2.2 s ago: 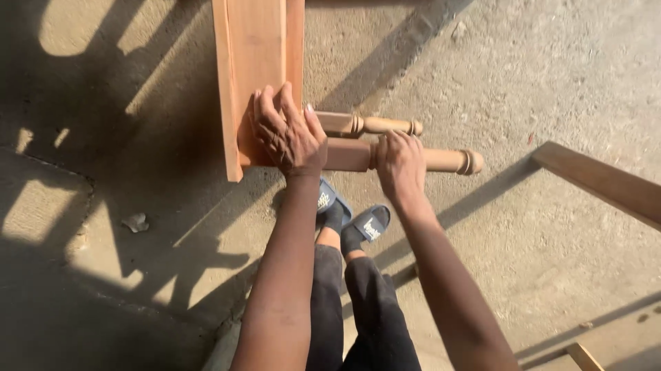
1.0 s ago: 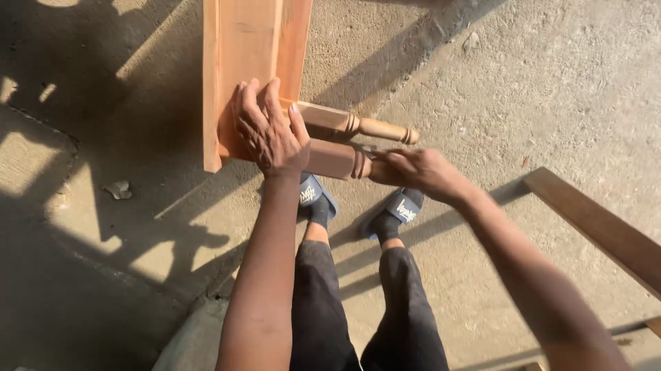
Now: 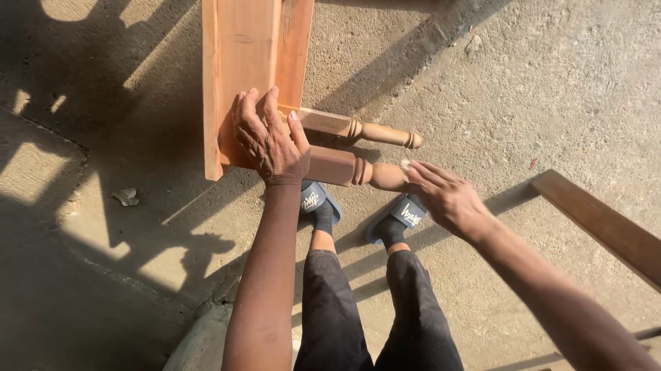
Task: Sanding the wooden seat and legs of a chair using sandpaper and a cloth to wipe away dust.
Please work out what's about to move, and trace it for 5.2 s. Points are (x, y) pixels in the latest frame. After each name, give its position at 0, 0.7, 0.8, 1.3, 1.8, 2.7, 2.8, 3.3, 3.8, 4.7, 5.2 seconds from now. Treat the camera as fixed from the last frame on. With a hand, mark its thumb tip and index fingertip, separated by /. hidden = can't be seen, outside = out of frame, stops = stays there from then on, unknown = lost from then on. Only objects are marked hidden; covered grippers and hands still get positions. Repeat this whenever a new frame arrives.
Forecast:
small folded piece of sandpaper: (407, 166) (405, 170) (413, 170) (403, 159) (363, 143) (500, 201) (460, 181) (455, 181) (462, 180) (453, 183) (446, 174)
right hand: (412, 189)/(402, 164) (425, 192)/(408, 176) (422, 194)/(416, 173) (401, 166)/(398, 170) (364, 171)/(366, 167) (497, 221)/(493, 203) (463, 184)/(461, 171) (469, 178)/(454, 165) (463, 172)/(464, 159) (471, 173)/(464, 169) (456, 168)/(459, 173)

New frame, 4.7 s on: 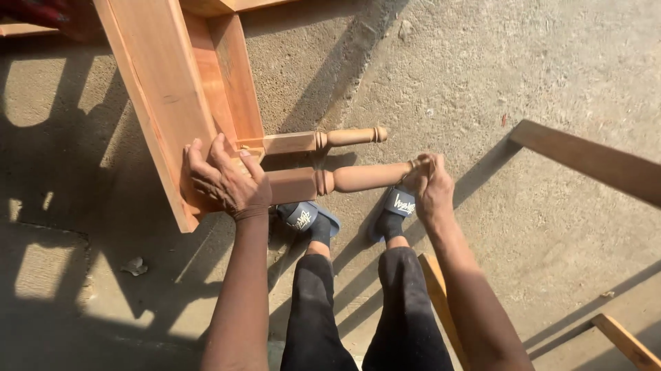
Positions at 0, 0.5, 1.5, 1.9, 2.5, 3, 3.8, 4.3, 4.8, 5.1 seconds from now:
small folded piece of sandpaper: (415, 170) (409, 163) (413, 225) (391, 240) (407, 180) (409, 198) (409, 225) (408, 167) (406, 184) (396, 194)
left hand: (244, 153)/(220, 137) (245, 157)/(220, 139) (396, 259)/(399, 239) (385, 252)/(377, 248) (297, 192)/(281, 168) (295, 202)/(282, 187) (292, 198)/(277, 192) (294, 197)/(277, 189) (288, 192)/(275, 188) (289, 191)/(274, 184)
right hand: (427, 156)/(422, 154) (416, 155)/(422, 158) (420, 223)/(399, 203) (385, 244)/(386, 223) (419, 173)/(424, 173) (418, 186)/(426, 194) (414, 218)/(417, 216) (418, 154)/(422, 162) (412, 172)/(422, 179) (402, 185)/(409, 192)

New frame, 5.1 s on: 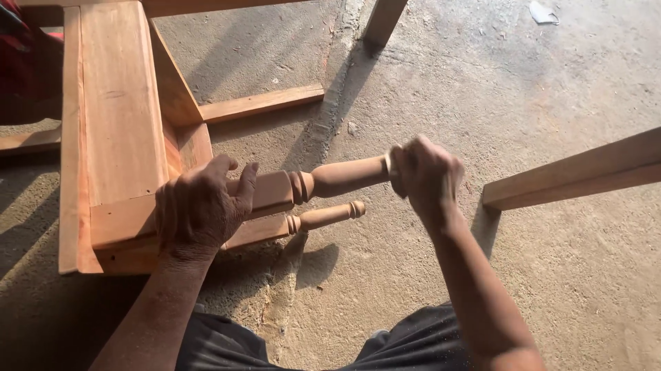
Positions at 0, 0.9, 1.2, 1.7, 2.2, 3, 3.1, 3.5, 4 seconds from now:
small folded piece of sandpaper: (396, 170) (393, 201) (346, 200) (405, 168) (409, 166) hidden hidden hidden hidden
left hand: (254, 168)/(233, 171) (378, 274)/(389, 224) (341, 217)/(354, 197) (412, 171)/(400, 151) (420, 173)/(399, 155) (413, 145)/(393, 147) (417, 156)/(399, 156) (434, 181)/(431, 160) (429, 171)/(427, 151)
right hand: (398, 148)/(410, 162) (410, 203)/(402, 194) (404, 211)/(384, 210) (426, 151)/(397, 137) (419, 148)/(393, 139) (425, 151)/(396, 138) (430, 155)/(396, 138) (416, 158)/(384, 144) (406, 166)/(380, 148)

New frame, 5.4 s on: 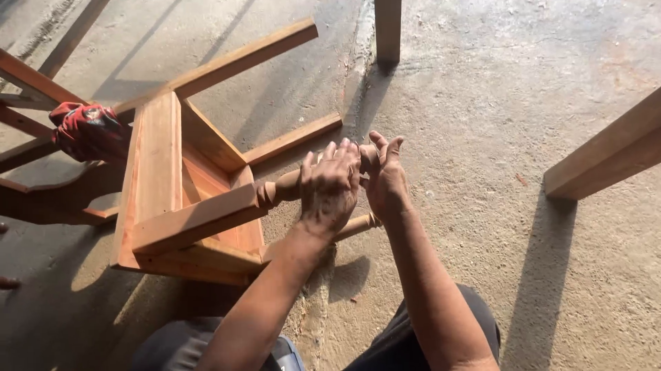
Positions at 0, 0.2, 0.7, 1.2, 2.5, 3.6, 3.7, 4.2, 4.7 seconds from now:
small folded piece of sandpaper: hidden hidden hidden (366, 237) (361, 182) (366, 139) (357, 131) stops
left hand: (356, 153)/(355, 143) (359, 147)/(353, 143) (365, 164)/(354, 148) (346, 210)/(359, 212) (263, 158)/(253, 160) (273, 172)/(257, 162) (271, 167)/(258, 154) (271, 167)/(261, 165) (274, 171)/(266, 168)
right hand: (406, 138)/(373, 132) (404, 137)/(374, 130) (402, 141)/(376, 134) (397, 177)/(386, 168) (361, 159)/(371, 166) (364, 138)/(370, 138) (355, 130)/(361, 128) (353, 130)/(360, 137) (353, 129)/(358, 127)

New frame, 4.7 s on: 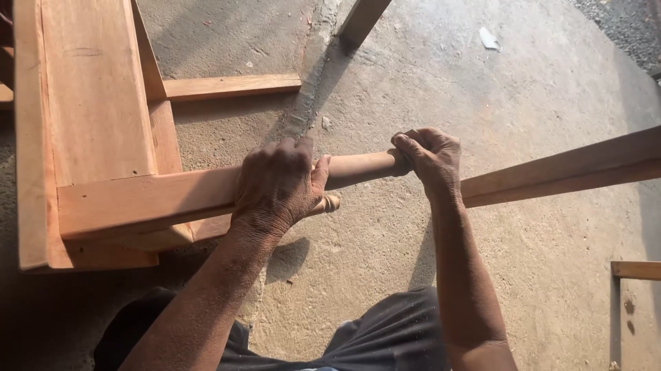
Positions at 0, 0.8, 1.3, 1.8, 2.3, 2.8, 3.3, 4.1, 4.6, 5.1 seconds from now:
small folded piece of sandpaper: (403, 140) (405, 143) (392, 139) (413, 170) (414, 160) (415, 165) (421, 192) (409, 137) (417, 151) (418, 138)
left hand: (324, 164)/(303, 154) (324, 159)/(300, 160) (325, 163)/(300, 164) (324, 160)/(300, 161) (326, 169)/(303, 168) (328, 165)/(311, 163) (332, 167)/(312, 173) (335, 171)/(315, 176) (330, 164)/(311, 170) (332, 165)/(313, 167)
right hand: (404, 136)/(404, 134) (400, 143)/(412, 154) (389, 140)/(402, 146) (410, 169)/(414, 184) (414, 148)/(418, 161) (414, 157)/(417, 165) (418, 186)/(420, 190) (415, 142)/(415, 153) (417, 144)/(418, 157) (421, 140)/(422, 157)

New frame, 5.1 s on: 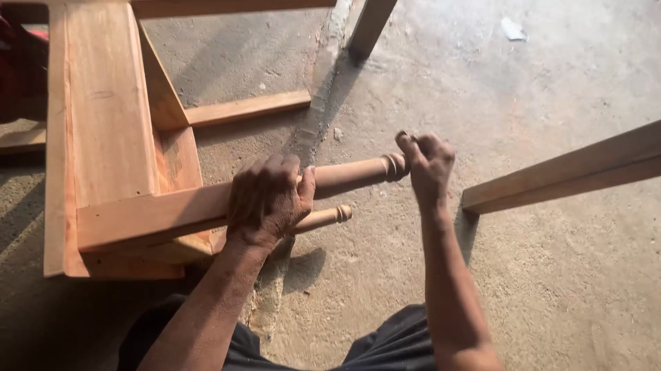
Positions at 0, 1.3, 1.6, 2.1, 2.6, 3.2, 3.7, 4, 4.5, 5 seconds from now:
small folded piece of sandpaper: (406, 139) (380, 146) (381, 144) (400, 179) (384, 142) (390, 147) (409, 160) (387, 143) (394, 200) (404, 188)
left hand: (309, 170)/(293, 173) (303, 166)/(283, 174) (302, 165)/(282, 173) (305, 168)/(282, 171) (300, 165)/(283, 170) (300, 160)/(283, 168) (305, 165)/(291, 170) (302, 166)/(286, 172) (312, 179)/(295, 181) (308, 215)/(307, 185)
right hand: (409, 141)/(412, 158) (373, 154)/(383, 157) (375, 153)/(388, 161) (399, 182)/(407, 191) (379, 141)/(393, 146) (388, 148)/(403, 157) (401, 159)/(404, 168) (376, 149)/(390, 160) (395, 199)/(398, 204) (405, 189)/(411, 189)

